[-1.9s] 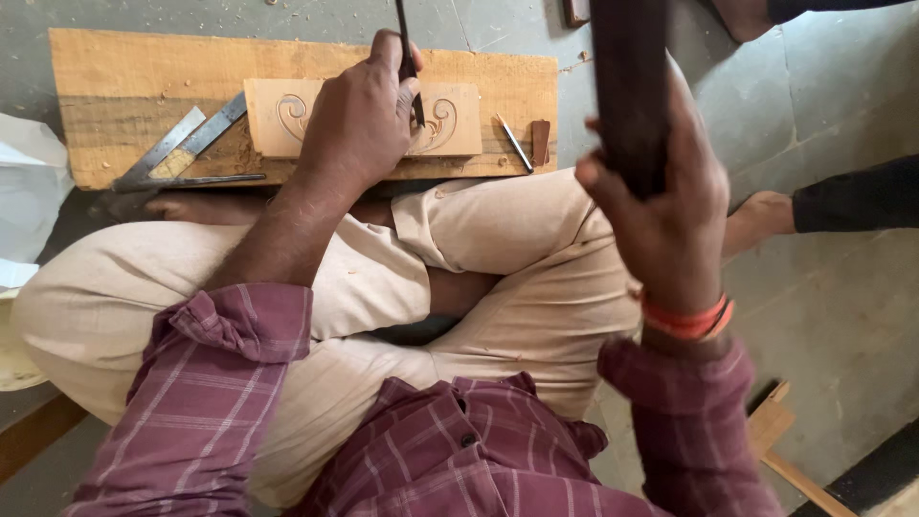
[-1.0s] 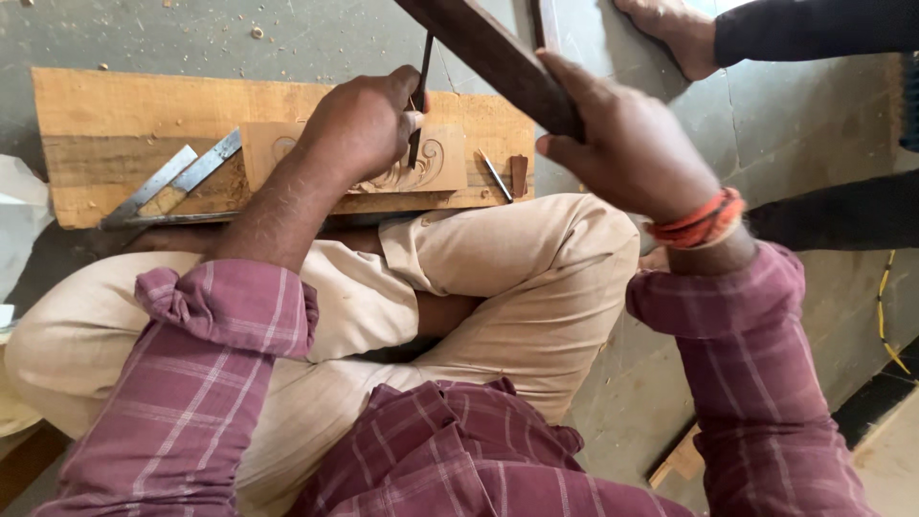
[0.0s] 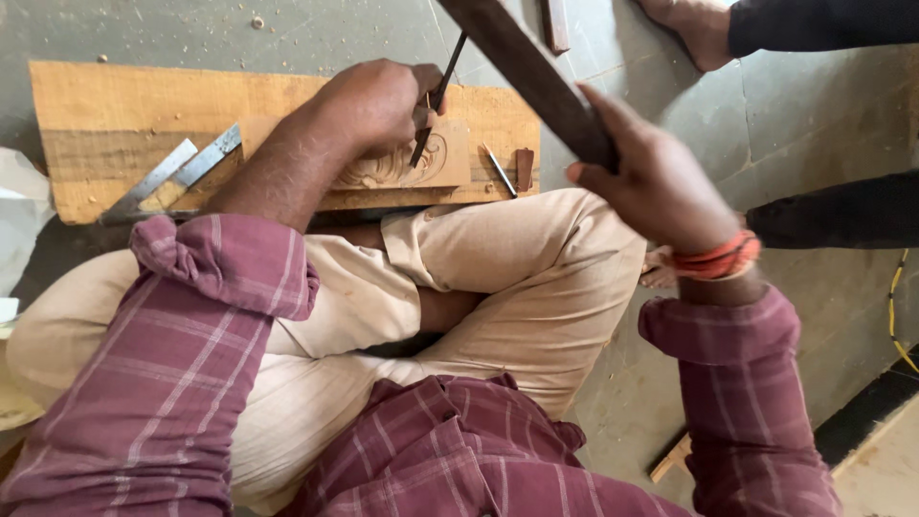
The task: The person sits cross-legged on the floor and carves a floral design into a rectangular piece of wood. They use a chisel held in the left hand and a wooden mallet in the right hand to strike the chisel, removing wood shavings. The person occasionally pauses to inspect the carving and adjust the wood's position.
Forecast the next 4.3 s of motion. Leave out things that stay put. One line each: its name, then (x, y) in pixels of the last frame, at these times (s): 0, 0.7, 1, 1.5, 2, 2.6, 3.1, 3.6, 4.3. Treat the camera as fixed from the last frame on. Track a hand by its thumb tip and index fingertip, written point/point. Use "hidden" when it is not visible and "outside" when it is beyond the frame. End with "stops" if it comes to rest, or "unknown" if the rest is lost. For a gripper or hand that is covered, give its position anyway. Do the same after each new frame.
dark wooden mallet stick: (528, 72) (559, 88) (541, 84) (589, 92) (567, 101) (530, 97) (612, 113) (546, 122) (586, 136)
narrow metal chisel: (439, 95) (446, 105) (446, 109) (443, 112) (446, 114) (450, 119) (448, 126) (452, 136) (450, 146)
left hand: (419, 122)/(428, 100) (421, 125)/(439, 112) (432, 128)/(443, 107) (434, 133)/(438, 126) (435, 135)/(440, 126) (431, 143)/(442, 135) (435, 147)/(444, 139) (432, 150)/(449, 145) (421, 152)/(438, 153)
right hand: (571, 177)/(582, 91) (571, 183)/(583, 95) (569, 189)/(579, 102) (582, 167)/(625, 81) (571, 189)/(589, 98) (548, 209)/(570, 116) (571, 193)/(637, 128) (532, 224)/(576, 145) (532, 238)/(598, 179)

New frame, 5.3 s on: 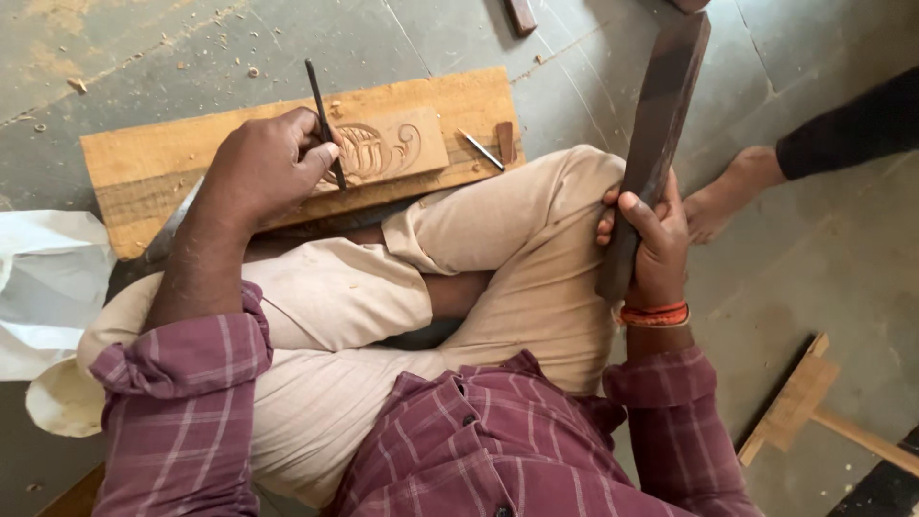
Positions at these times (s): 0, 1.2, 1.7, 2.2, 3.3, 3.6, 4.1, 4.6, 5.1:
dark wooden mallet stick: (656, 144) (647, 131) (514, 64) (598, 79) (576, 148) (584, 146) (538, 125) (524, 117) (522, 101)
narrow metal chisel: (324, 125) (365, 69) (329, 65) hidden (464, 126) (473, 123) (450, 106) (442, 96) (432, 79)
left hand: (332, 149)/(320, 138) (374, 98)/(363, 78) (330, 73)/(319, 57) unknown
right hand: (626, 196)/(638, 164) (610, 195)/(630, 150) (501, 189)/(525, 118) (569, 181)/(584, 148) (513, 234)/(573, 176) (515, 230)/(573, 169) (507, 220)/(553, 140) (529, 203)/(560, 106) (537, 185)/(556, 82)

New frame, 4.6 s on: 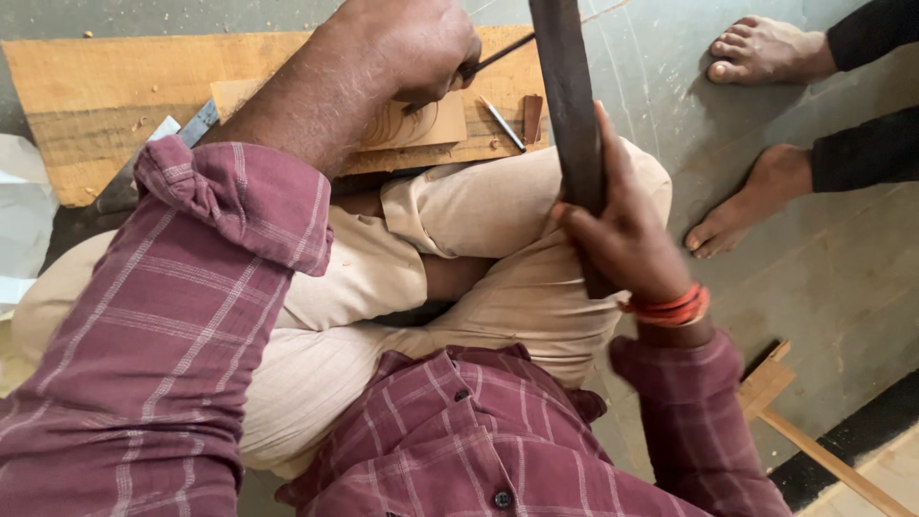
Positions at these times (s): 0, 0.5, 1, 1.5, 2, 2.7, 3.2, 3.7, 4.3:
dark wooden mallet stick: (572, 108) (572, 89) (593, 78) (591, 65) (579, 100) (614, 96) (594, 78) (570, 23) (605, 31)
narrow metal chisel: (475, 68) (467, 46) (453, 50) (420, 48) (339, 97) (354, 72) (384, 66) (418, 59) (425, 61)
left hand: (435, 69)/(455, 60) (432, 66)/(449, 53) (439, 73)/(438, 58) (414, 58)/(406, 40) (361, 113)/(353, 102) (359, 72)/(344, 54) (388, 64)/(376, 48) (407, 67)/(393, 45) (417, 60)/(414, 40)
right hand: (564, 203)/(612, 100) (575, 185)/(613, 72) (583, 157)/(609, 27) (585, 151)/(600, 12) (571, 208)/(595, 119) (571, 185)/(597, 126) (552, 160)/(593, 82) (540, 67)/(551, 5) (568, 71)/(586, 17)

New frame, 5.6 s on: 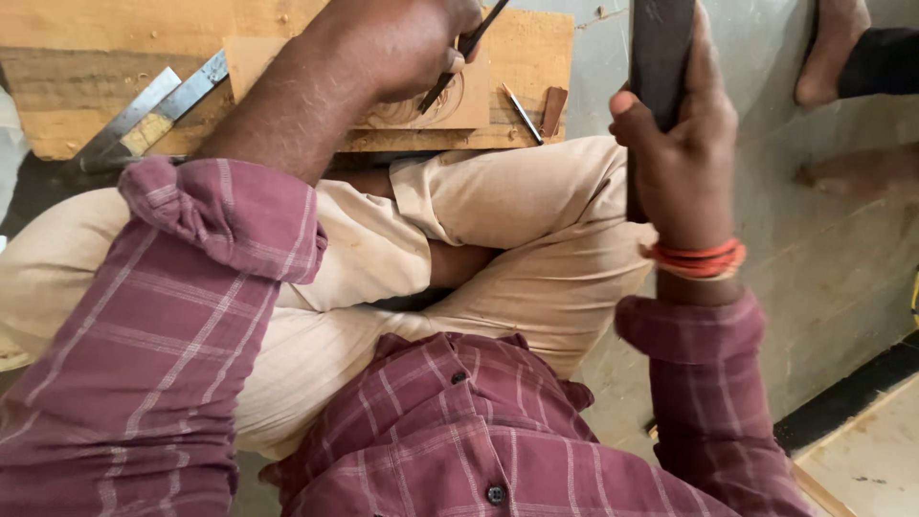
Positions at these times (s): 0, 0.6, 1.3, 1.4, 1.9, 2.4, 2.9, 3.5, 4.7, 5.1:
dark wooden mallet stick: (661, 60) (636, 64) (573, 81) (589, 83) (644, 124) (725, 216) (741, 298) hidden hidden hidden
narrow metal chisel: (465, 50) (462, 53) (481, 62) (486, 65) (477, 28) (224, 6) (158, 79) (24, 54) outside outside
long thick wooden plank: (287, 76) (287, 76) (287, 76) (287, 76) (287, 76) (287, 76) (287, 76) (287, 76) (320, 83) (332, 71)
left hand: (453, 60)/(457, 49) (445, 68)/(459, 57) (435, 74)/(462, 76) (439, 70)/(467, 74) (400, 46)/(408, 38) outside outside outside (56, 14)/(71, 23) (74, 8)/(94, 16)
right hand: (612, 115)/(663, 20) (594, 128)/(646, 29) (569, 172)/(630, 88) (567, 183)/(623, 100) (627, 210)/(636, 151) (671, 249)/(675, 239) (728, 318)/(710, 294) (601, 295)/(603, 282) (547, 32)/(549, 82) (552, 14)/(560, 55)

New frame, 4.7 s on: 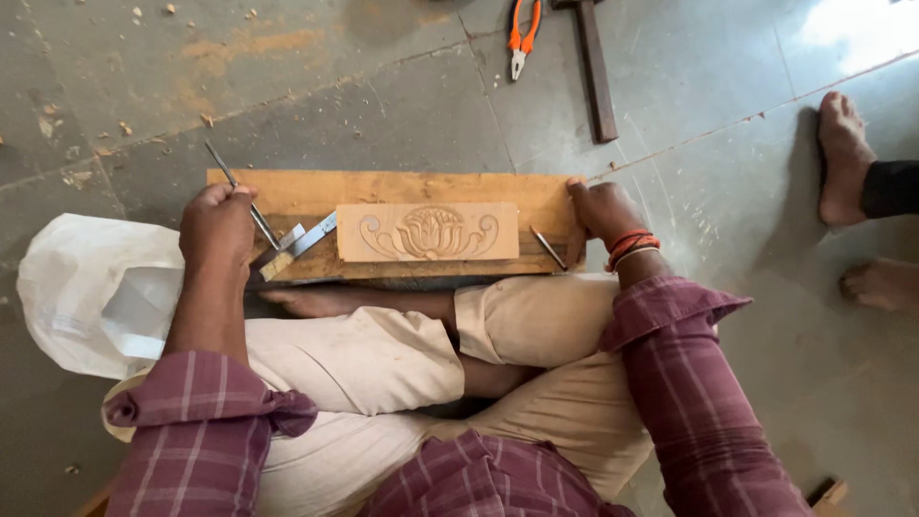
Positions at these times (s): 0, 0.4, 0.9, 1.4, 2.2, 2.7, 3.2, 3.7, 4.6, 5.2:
dark wooden mallet stick: hidden hidden hidden hidden hidden hidden (774, 333) (358, 136) (545, 178) (493, 170)
narrow metal chisel: (241, 194) (249, 195) (266, 177) (243, 193) stops
wide-tipped metal gouge: hidden (300, 276) (300, 276) (316, 274) (311, 177) (314, 165) (340, 157) (364, 165) (354, 161) (355, 158)
long thick wooden plank: (398, 224) (406, 216) (422, 199) (424, 199) (395, 197) stops
floral carved wood block: (428, 233) (437, 223) (441, 204) stops
left hand: (247, 196)/(253, 199) (257, 193)/(266, 195) (261, 169)/(258, 162) (295, 270)/(288, 243) (321, 167)/(304, 159) (332, 160)/(317, 152) (356, 160)/(346, 150) (365, 178)/(360, 166) (362, 169)/(361, 156) (363, 168)/(358, 154)
right hand: (573, 179)/(581, 214) (573, 167)/(585, 194) (580, 185)/(591, 172) (587, 185)/(589, 179) (692, 305)/(688, 310) (627, 362)/(625, 375) (718, 371)/(734, 372) (445, 266)/(454, 181) (559, 252)/(543, 238) (502, 294)/(519, 239)

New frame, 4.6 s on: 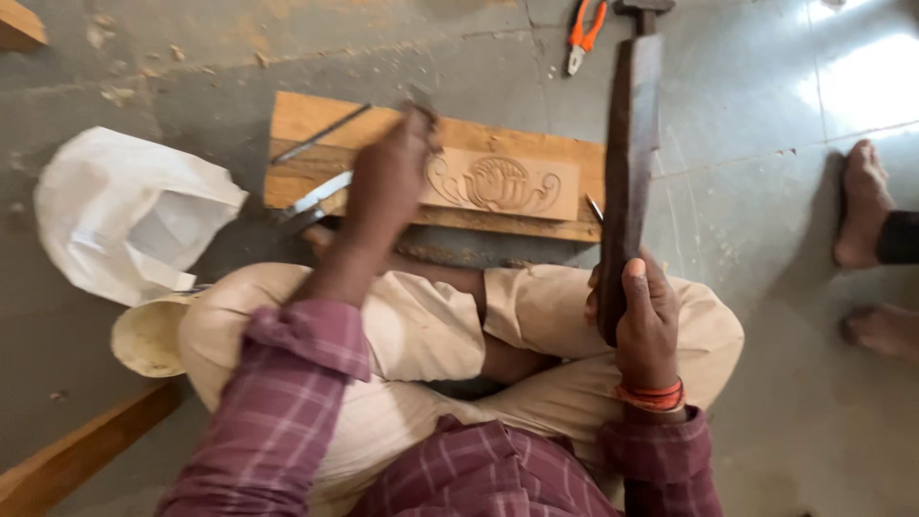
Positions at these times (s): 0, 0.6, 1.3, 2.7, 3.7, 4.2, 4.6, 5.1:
dark wooden mallet stick: (627, 180) (580, 163) (476, 112) (509, 116) (558, 173) (558, 184) (551, 182) (451, 139)
wide-tipped metal gouge: (427, 126) (427, 124) (455, 142) (448, 138) (405, 125) (407, 133) (408, 137) (437, 165)
metal try square: (313, 203) (313, 203) (298, 215) (319, 178) stops
left hand: (430, 136)/(431, 122) (432, 135)/(429, 119) (402, 161)/(399, 125) (451, 139)/(442, 129) (421, 136)/(415, 124) (434, 138)/(420, 134) (434, 140)/(423, 139) (447, 160)/(442, 135)
right hand: (631, 258)/(609, 239) (564, 291)/(593, 238) (534, 232)/(533, 147) (520, 204)/(546, 130) (547, 260)/(592, 197) (540, 257)/(581, 198) (536, 253)/(577, 195) (506, 234)/(515, 167)

